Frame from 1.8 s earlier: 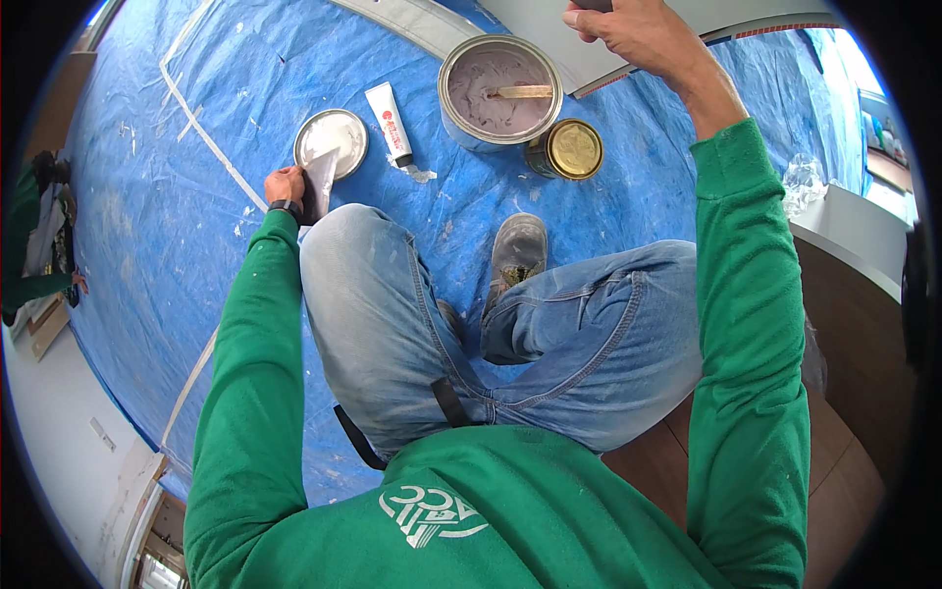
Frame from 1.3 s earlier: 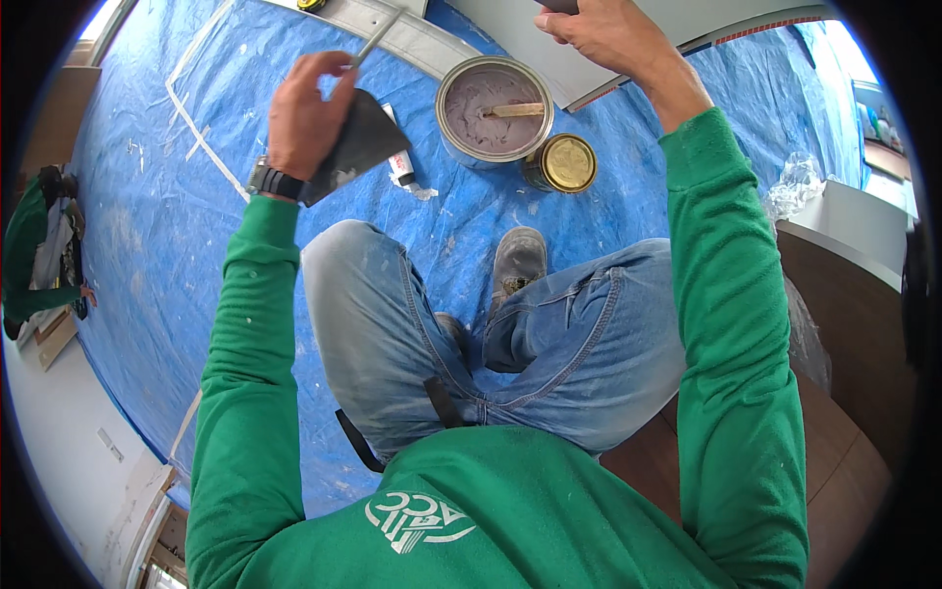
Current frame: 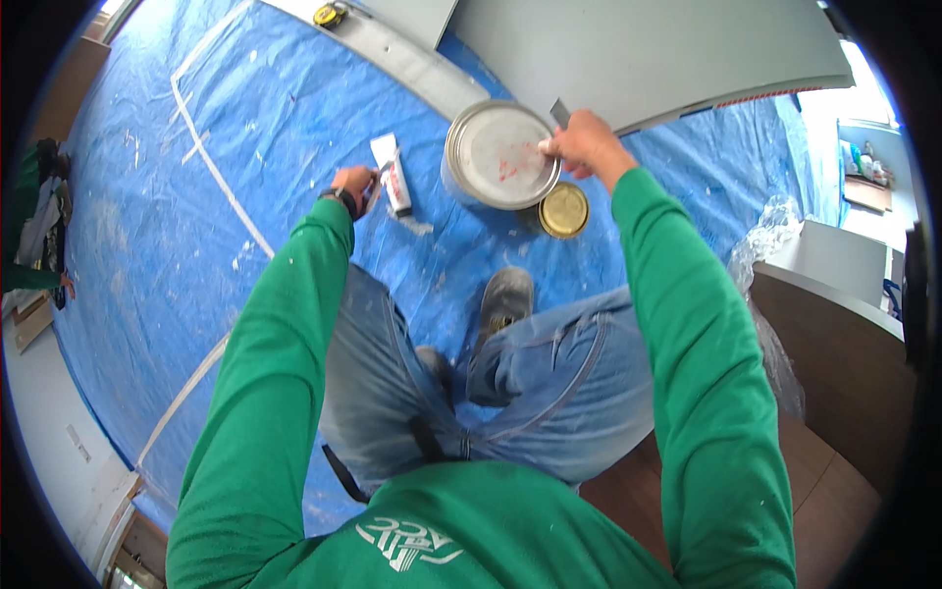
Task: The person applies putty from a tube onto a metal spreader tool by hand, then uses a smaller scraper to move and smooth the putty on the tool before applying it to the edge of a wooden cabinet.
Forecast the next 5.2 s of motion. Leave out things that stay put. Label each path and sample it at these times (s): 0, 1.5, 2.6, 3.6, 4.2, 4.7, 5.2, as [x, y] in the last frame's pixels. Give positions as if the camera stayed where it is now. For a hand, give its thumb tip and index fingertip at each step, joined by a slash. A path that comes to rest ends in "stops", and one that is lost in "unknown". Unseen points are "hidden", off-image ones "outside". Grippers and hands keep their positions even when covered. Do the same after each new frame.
large dark metal spreader: [369, 196] [501, 259] [504, 256] [502, 255] [501, 255] [505, 253] hidden
small metal scraper: [561, 115] [539, 138] [539, 162] [545, 174] [544, 157] [532, 167] [523, 175]
left hand: [375, 165]/[373, 178] [490, 194]/[456, 198] [493, 194]/[463, 197] stops
right hand: [539, 144]/[561, 149] [544, 145]/[550, 142] [545, 168]/[552, 166] [564, 169]/[549, 163] [566, 161]/[558, 159] [550, 168]/[537, 162] [544, 176]/[528, 170]

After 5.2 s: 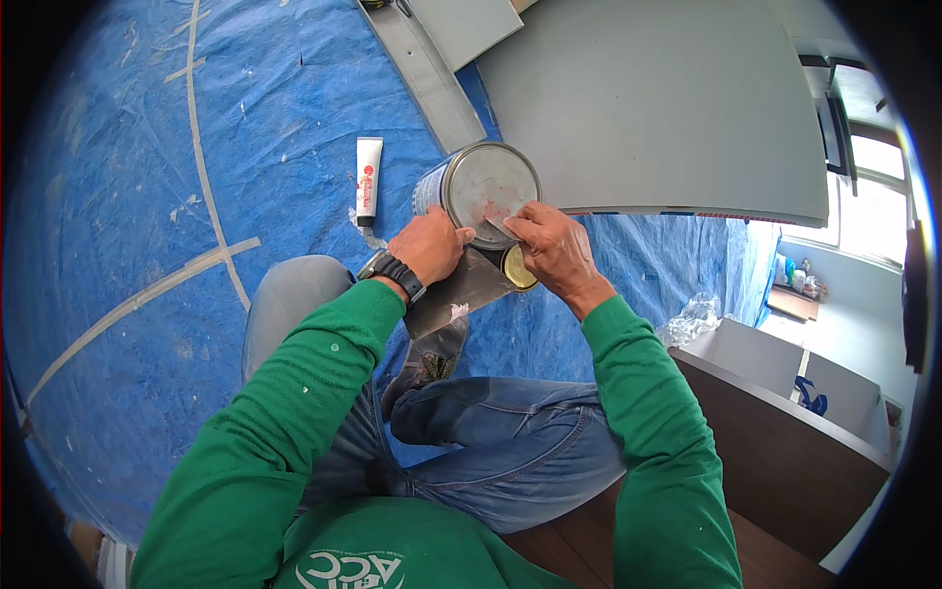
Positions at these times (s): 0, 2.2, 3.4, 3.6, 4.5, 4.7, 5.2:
small metal scraper: [505, 225] [619, 294] hidden hidden hidden hidden hidden
right hand: [524, 233]/[511, 222] [631, 333]/[636, 292] unknown

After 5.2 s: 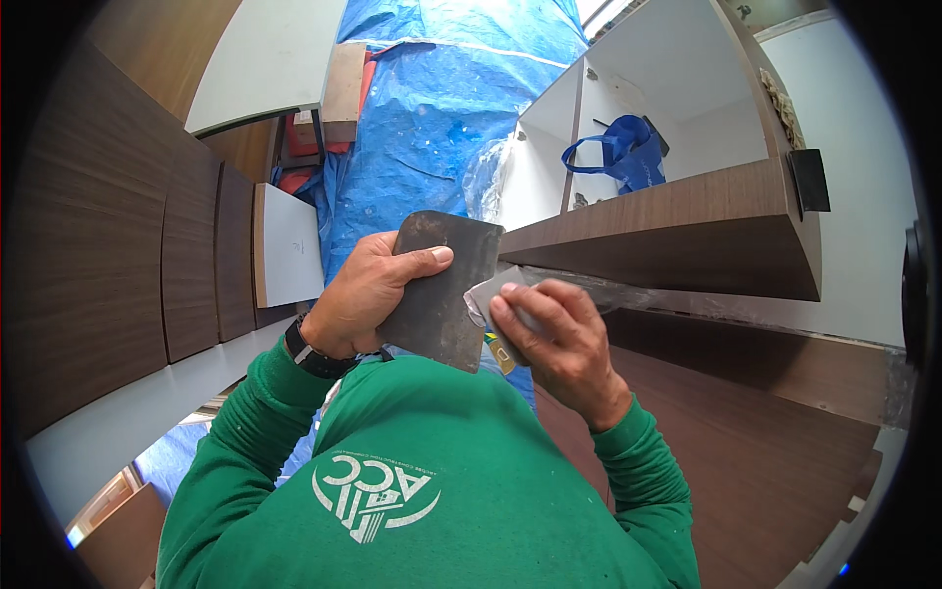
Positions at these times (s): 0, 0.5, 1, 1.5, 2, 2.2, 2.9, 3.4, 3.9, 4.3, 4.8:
large dark metal spreader: [443, 289] [476, 303] [523, 319] [550, 272] [551, 182] [575, 192] [582, 188] [577, 205] [551, 220] [526, 224] [521, 329]
small metal scraper: [502, 303] [542, 313] [611, 372] [595, 298] [633, 279] [635, 286] [653, 298] [662, 318] [612, 277] [600, 270] [593, 353]
left hand: [447, 248]/[456, 253] [494, 273]/[500, 274] [530, 285]/[536, 283] [555, 240]/[558, 234] [548, 147]/[561, 151] [570, 158]/[580, 160] [571, 158]/[587, 158] [574, 189]/[580, 183] [561, 202]/[568, 197] [540, 208]/[548, 198] [527, 313]/[533, 290]
right hand: [514, 331]/[501, 309] [548, 335]/[540, 314] [602, 389]/[608, 356] [585, 332]/[599, 303] [643, 290]/[643, 276] [634, 297]/[636, 278] [667, 303]/[674, 281] [641, 329]/[658, 299] [609, 317]/[611, 281] [606, 306]/[607, 269] [600, 379]/[599, 362]

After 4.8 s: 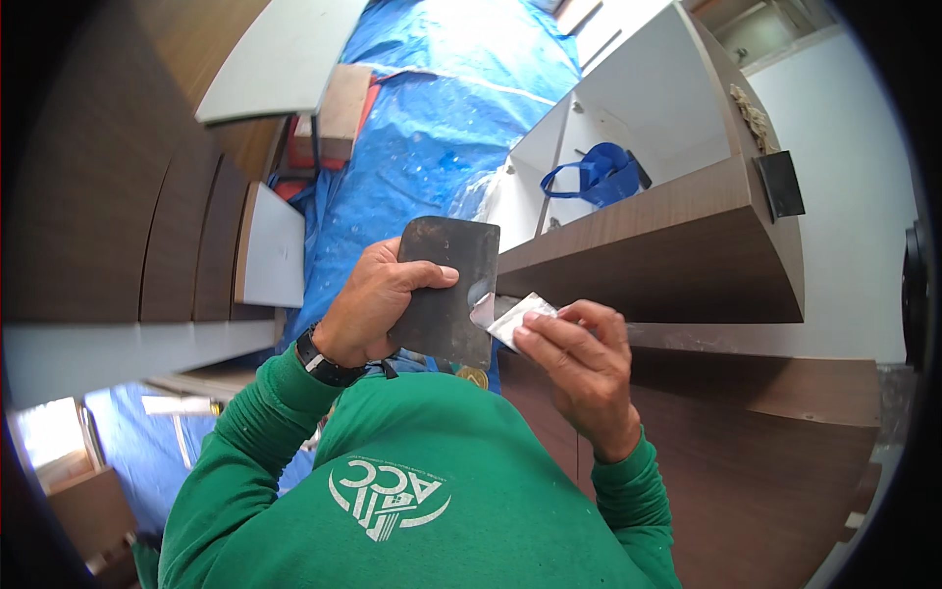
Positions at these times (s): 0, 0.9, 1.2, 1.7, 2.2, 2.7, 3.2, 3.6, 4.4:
large dark metal spreader: [446, 290] [262, 554] [246, 585] [226, 586] [258, 557] [272, 516] [285, 473] [297, 466] [296, 440]
small metal scraper: [523, 322] [306, 547] [267, 564] [273, 565] [255, 529] [288, 494] [316, 476] [323, 452] [333, 443]
left hand: [450, 272]/[461, 254] [254, 545]/[249, 527] [240, 579]/[233, 562] [235, 588]/[221, 573] [252, 558]/[249, 541] [262, 517]/[260, 505] [275, 476]/[275, 465] [287, 467]/[288, 456] [281, 446]/[281, 438]
right hand: [533, 357]/[526, 329] [336, 558]/[309, 559] [294, 570]/[268, 573] [272, 567]/[272, 555] [265, 537]/[253, 523] [310, 496]/[289, 497] [313, 470]/[307, 470] [319, 448]/[315, 449] [313, 435]/[323, 438]

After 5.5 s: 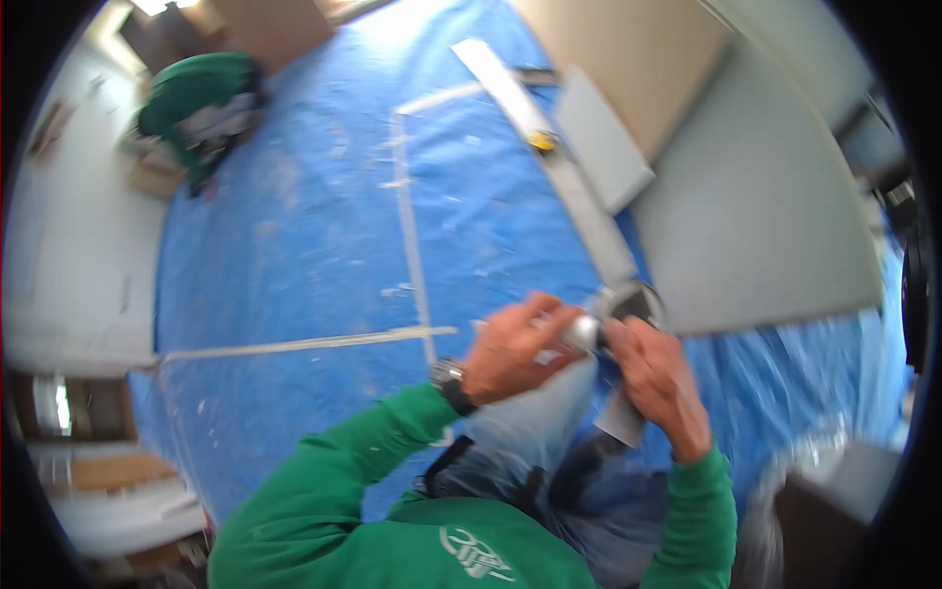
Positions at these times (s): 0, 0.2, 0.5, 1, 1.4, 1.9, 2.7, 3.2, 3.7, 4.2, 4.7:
small metal scraper: [623, 415] [621, 413] [614, 428] [634, 445] [654, 457] [675, 480] [665, 439] [651, 420] [649, 378] [646, 376] [644, 371]
white tube with red print: [555, 336] [540, 355] [538, 369] [519, 381] [546, 386] [541, 441] [542, 383] [545, 363] [537, 364] [550, 356] [553, 354]
black tube cap: [601, 337] [598, 354] [593, 363] [581, 368] [605, 376] [616, 429] [634, 360] hidden hidden hidden [545, 322]
left hand: [576, 356]/[582, 315] [572, 375]/[574, 332] [568, 391]/[569, 344] [557, 404]/[559, 346] [575, 408]/[582, 352] [582, 428]/[587, 445] [571, 391]/[594, 372] [577, 384]/[582, 346] [565, 384]/[556, 345] [570, 377]/[565, 338] [565, 366]/[570, 334]
right hand: [610, 325]/[627, 357] [605, 322]/[625, 359] [595, 346]/[604, 364] [586, 384]/[588, 355] [607, 397]/[613, 363] [633, 439]/[613, 411] [640, 386]/[649, 348] [655, 327]/[652, 338] [654, 371]/[660, 351] [645, 369]/[647, 367] [646, 359]/[643, 359]

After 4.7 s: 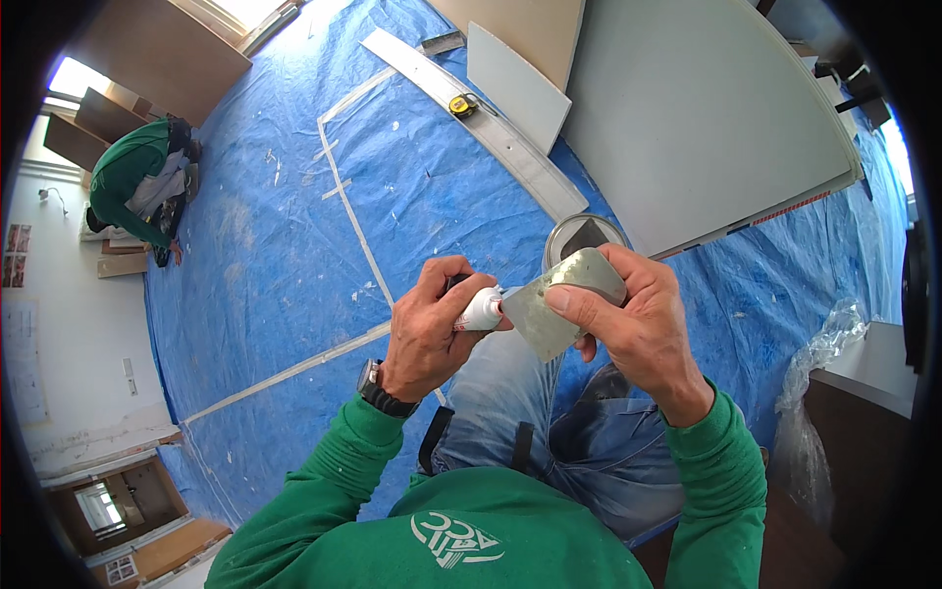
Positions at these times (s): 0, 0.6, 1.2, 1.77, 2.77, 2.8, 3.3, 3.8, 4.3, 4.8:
small metal scraper: [561, 303] [564, 302] [565, 300] [568, 310] [597, 367] [598, 365] [602, 371] [600, 382] [607, 387] [615, 378]
white tube with red print: [475, 311] [483, 320] [487, 318] [459, 313] [481, 318] [481, 317] [473, 317] [491, 324] [501, 330] [514, 330]
black tube cap: [458, 281] [468, 291] [476, 288] [492, 291] [514, 303] [514, 302] [534, 285] [530, 310] [540, 322] [553, 318]
left hand: [499, 319]/[491, 285] [501, 326]/[501, 293] [515, 334]/[511, 298] [451, 269]/[502, 267] [466, 254]/[530, 281] [466, 255]/[531, 282] [495, 292]/[515, 274] [539, 352]/[520, 314] [540, 362]/[527, 310] [550, 359]/[536, 314]
right hand: [555, 290]/[560, 291] [559, 304]/[561, 300] [564, 293]/[563, 297] [579, 273]/[562, 274] [536, 287]/[518, 315] [535, 289]/[516, 312] [543, 290]/[534, 277] [540, 330]/[531, 291] [536, 329]/[546, 317] [552, 312]/[564, 322]

